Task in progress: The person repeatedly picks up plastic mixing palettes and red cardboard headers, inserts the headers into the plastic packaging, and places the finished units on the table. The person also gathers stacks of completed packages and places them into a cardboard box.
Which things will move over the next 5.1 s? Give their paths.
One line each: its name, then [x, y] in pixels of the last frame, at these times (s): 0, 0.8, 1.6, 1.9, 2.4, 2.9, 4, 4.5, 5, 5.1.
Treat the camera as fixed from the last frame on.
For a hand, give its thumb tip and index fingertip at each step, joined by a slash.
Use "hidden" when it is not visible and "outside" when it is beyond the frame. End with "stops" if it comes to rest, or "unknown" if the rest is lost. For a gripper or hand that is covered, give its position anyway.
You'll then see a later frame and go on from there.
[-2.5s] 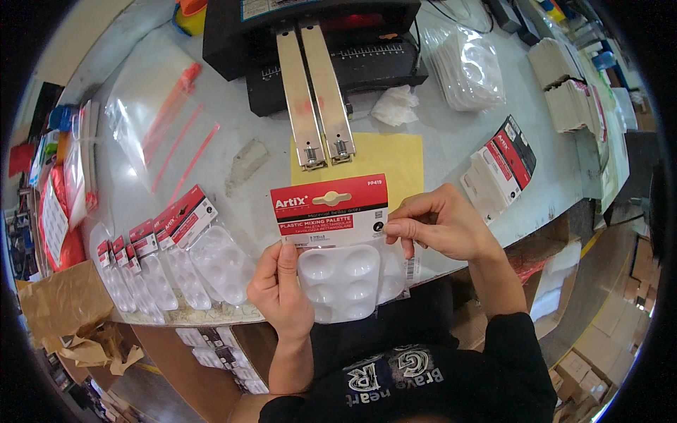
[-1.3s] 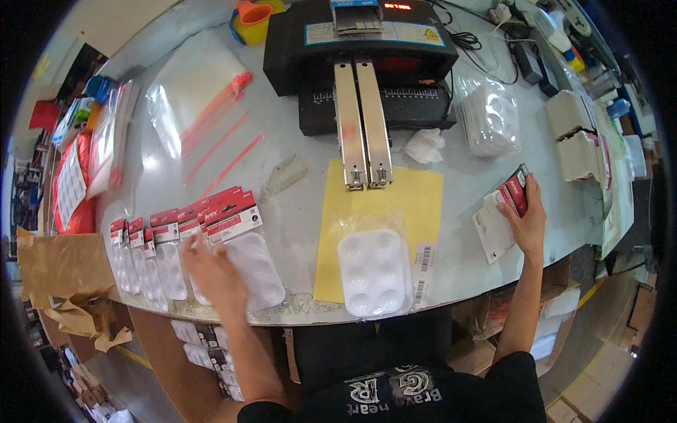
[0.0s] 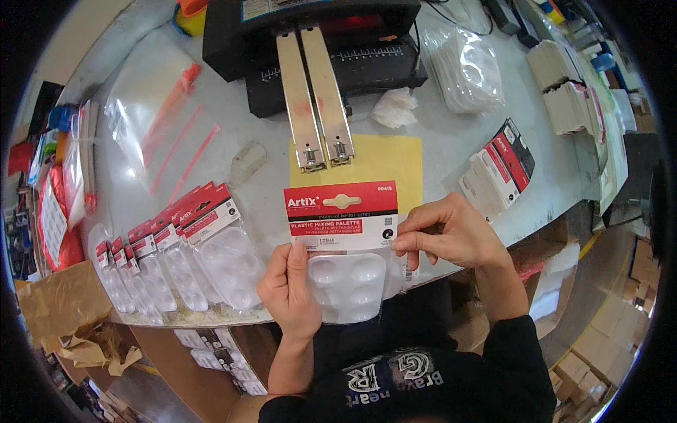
bagged white palette: [345, 286] [335, 231] [246, 202] stops
bagged white palette: hidden [371, 281] [371, 281] [372, 269] [372, 290] [348, 285] [343, 256] [336, 230] [199, 244] [194, 242]
red Artix header card: [342, 216] [313, 152] [199, 176] stops
red Artix header card: hidden hidden [505, 152] [455, 201] [381, 230] [337, 211] [323, 180] [314, 154] [172, 200] [164, 195]
left hand: [294, 247]/[311, 247] [282, 182]/[297, 194] [315, 237]/[299, 226] [334, 245]/[333, 243] [344, 256]/[345, 257] [295, 244]/[311, 243] [285, 204]/[302, 218] [279, 179]/[295, 196] [194, 224]/[192, 220] [281, 228]/[269, 229]
right hand: [394, 244]/[393, 240] [367, 171]/[362, 177] [490, 166]/[517, 140] [430, 228]/[446, 171] [375, 251]/[382, 216] [395, 234]/[389, 236] [375, 190]/[374, 196] [367, 166]/[365, 175] [489, 166]/[517, 130] [486, 171]/[514, 135]

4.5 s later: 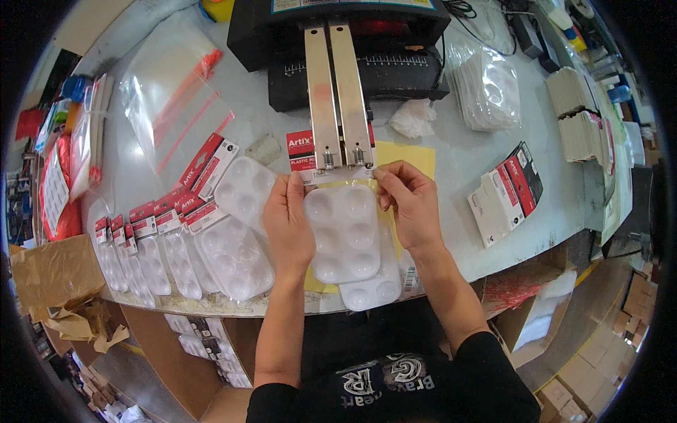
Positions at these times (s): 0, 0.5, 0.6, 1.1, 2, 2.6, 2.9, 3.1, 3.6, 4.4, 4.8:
bagged white palette: [343, 233] [201, 233] [195, 229] stops
bagged white palette: [373, 290] [373, 290] [373, 290] [378, 266] [371, 286] [351, 282] [350, 290] [348, 256] [292, 253] [241, 215] [241, 215]
bagged white palette: hidden hidden hidden hidden hidden hidden hidden hidden [377, 260] [377, 283] [373, 292]
red Artix header card: [330, 154] [172, 189] [172, 175] stops
red Artix header card: hidden [511, 176] [511, 176] [434, 199] [387, 229] [347, 212] [349, 221] [335, 182] [273, 174] [225, 149] [225, 149]
red Artix header card: hidden hidden hidden hidden hidden hidden hidden hidden hidden [503, 198] [401, 227]
left hand: [292, 175]/[305, 195] [199, 211]/[197, 206] [287, 225]/[275, 225] [342, 235]/[327, 231] [350, 254]/[359, 252] [303, 239]/[317, 238] [303, 246]/[316, 250] [298, 204]/[309, 215] [241, 197]/[244, 202] [361, 248]/[368, 239] [350, 259]/[358, 253]
right hand: [380, 172]/[377, 181] [499, 186]/[530, 153] [496, 190]/[526, 157] [424, 218]/[443, 173] [376, 253]/[393, 219] [399, 238]/[396, 240] [401, 247]/[398, 250] [384, 201]/[379, 208] [452, 180]/[464, 159] [480, 214]/[501, 181] [391, 248]/[402, 223]

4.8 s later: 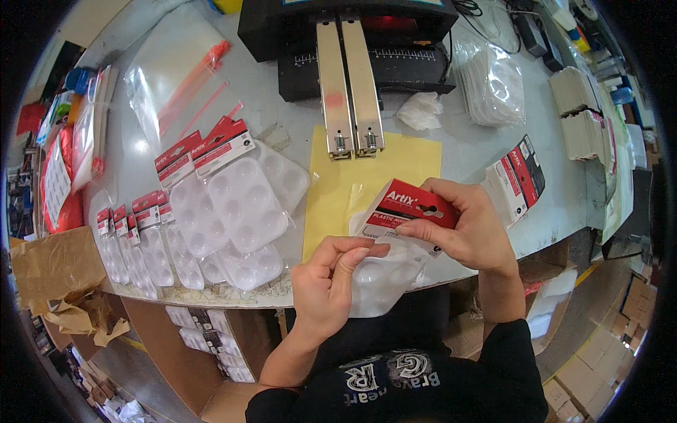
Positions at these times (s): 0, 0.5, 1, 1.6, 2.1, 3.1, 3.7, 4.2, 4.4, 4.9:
bagged white palette: [381, 281] [359, 281] [357, 274] [281, 236] [219, 225] [219, 225] [219, 225] [219, 225] [219, 225] hidden
bagged white palette: hidden hidden hidden [377, 250] [386, 247] [363, 282] [358, 278] [354, 223] [352, 221] [213, 231]
red Artix header card: [410, 215] [364, 210] [353, 201] [255, 161] [182, 183] [182, 183] [182, 183] [182, 183] [182, 183] hidden
red Artix header card: hidden hidden hidden hidden [516, 171] [370, 216] [354, 208] [338, 146] [338, 144] [192, 176]
left hand: [359, 248]/[366, 242] [323, 237]/[331, 235] [306, 218]/[319, 226] [234, 183]/[231, 184] [359, 220]/[349, 222] [327, 241]/[335, 238] [313, 235]/[325, 233] [302, 171]/[312, 183] [301, 165]/[310, 181] [228, 211]/[200, 182]
right hand: [400, 236]/[410, 212] [412, 228]/[415, 215] [399, 221]/[400, 227] [471, 158]/[490, 137] [502, 180]/[529, 157] [411, 241]/[418, 218] [408, 232]/[406, 234] [385, 165]/[383, 173] [385, 161]/[380, 167] [495, 75]/[514, 92]

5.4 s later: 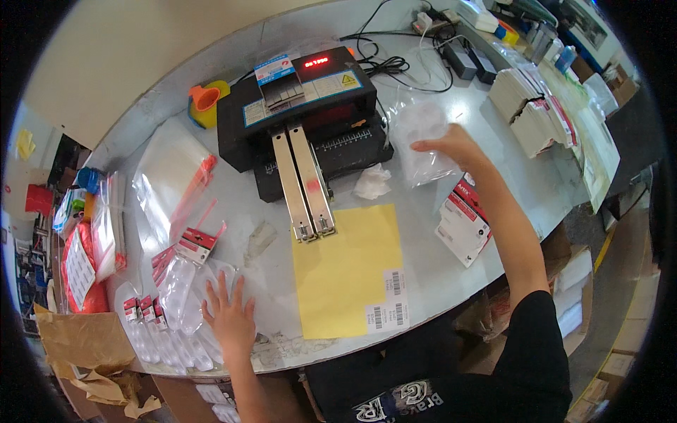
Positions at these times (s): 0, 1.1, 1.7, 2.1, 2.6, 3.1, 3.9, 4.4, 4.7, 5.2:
stack of bagged white palettes: [426, 143] [351, 314] stops
bagged white palette: hidden [356, 311] [354, 331] [349, 333] [342, 327] [345, 332] [322, 286] [254, 311] stops
bagged white palette: hidden hidden hidden hidden hidden hidden hidden [358, 308] [353, 316] [360, 323]
red Artix header card: hidden [462, 199] [445, 221] [377, 287] [343, 280] [338, 280] [314, 227] [234, 272] stops
left hand: [249, 304]/[240, 281] [338, 290]/[327, 293] [346, 307]/[351, 295] [345, 313]/[349, 312] [312, 309]/[318, 306] [307, 309]/[318, 310] [285, 258]/[295, 266] [337, 296]/[326, 297] [327, 299]/[329, 293] [335, 304]/[343, 293]
right hand: [416, 147]/[428, 136] [460, 216]/[485, 175] [443, 230]/[456, 194] [365, 303]/[372, 281] [375, 288]/[390, 274] [384, 292]/[383, 298] [363, 231]/[363, 232] [460, 219]/[482, 175] [453, 225]/[475, 177] [450, 228]/[466, 192]

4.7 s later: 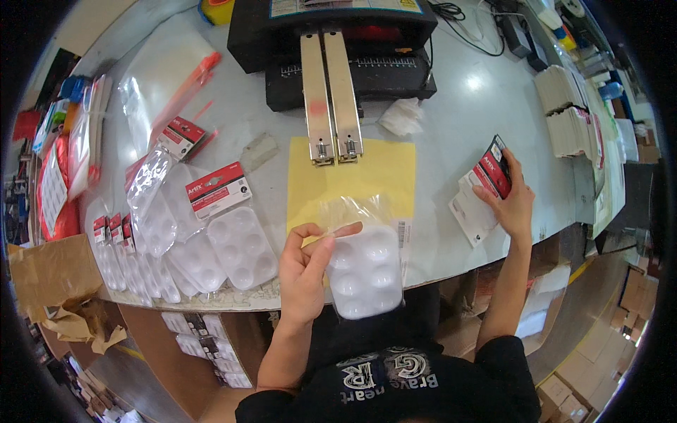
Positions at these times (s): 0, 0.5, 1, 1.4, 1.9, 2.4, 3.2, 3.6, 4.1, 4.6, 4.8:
bagged white palette: [365, 272] [373, 282] [361, 303] [355, 294] [347, 290] [335, 223] [256, 233] stops
bagged white palette: hidden hidden hidden hidden hidden hidden [369, 267] [372, 279] [373, 292] [363, 302] [342, 286]
red Artix header card: [492, 174] [497, 180] [384, 234] [361, 226] [340, 219] [325, 149] [226, 181] stops
red Artix header card: hidden hidden hidden hidden hidden hidden [486, 179] [484, 180] [411, 227] [379, 239] [340, 216]
left hand: [328, 239]/[329, 232] [337, 248]/[347, 235] [345, 265]/[350, 265] [319, 253]/[326, 249] [298, 241]/[308, 245] [292, 174]/[301, 188] [332, 236]/[327, 241] [336, 244]/[344, 235] [357, 265]/[366, 257] [331, 259]/[333, 254] [293, 242]/[305, 240]
right hand: [473, 191]/[506, 151] [474, 193]/[497, 162] [374, 259]/[386, 228] [388, 242]/[398, 222] [391, 238]/[386, 247] [375, 168]/[368, 175] [467, 199]/[503, 154] [464, 202]/[502, 153] [397, 260]/[406, 220] [381, 258]/[394, 206] [387, 274]/[393, 246]

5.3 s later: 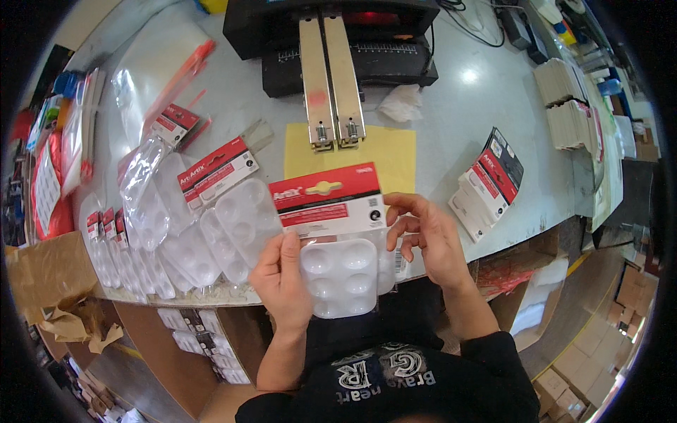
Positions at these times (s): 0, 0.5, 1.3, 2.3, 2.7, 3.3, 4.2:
bagged white palette: [338, 277] [342, 277] [350, 277] [249, 226] [234, 216] stops
bagged white palette: hidden hidden hidden [361, 253] [363, 253] [365, 268] [368, 277]
red Artix header card: [328, 201] [337, 206] [337, 202] [217, 157] [210, 154] stops
left hand: [290, 236]/[304, 232] [297, 235]/[306, 231] [297, 225]/[312, 227] [205, 181]/[208, 178] [331, 221]/[319, 222] [347, 232]/[357, 220] [357, 242]/[365, 232]
right hand: [407, 210]/[389, 213] [391, 221]/[387, 226] [387, 218]/[383, 226] [489, 152]/[490, 143] [470, 197]/[501, 140] [470, 192]/[496, 137] [467, 203]/[499, 133]

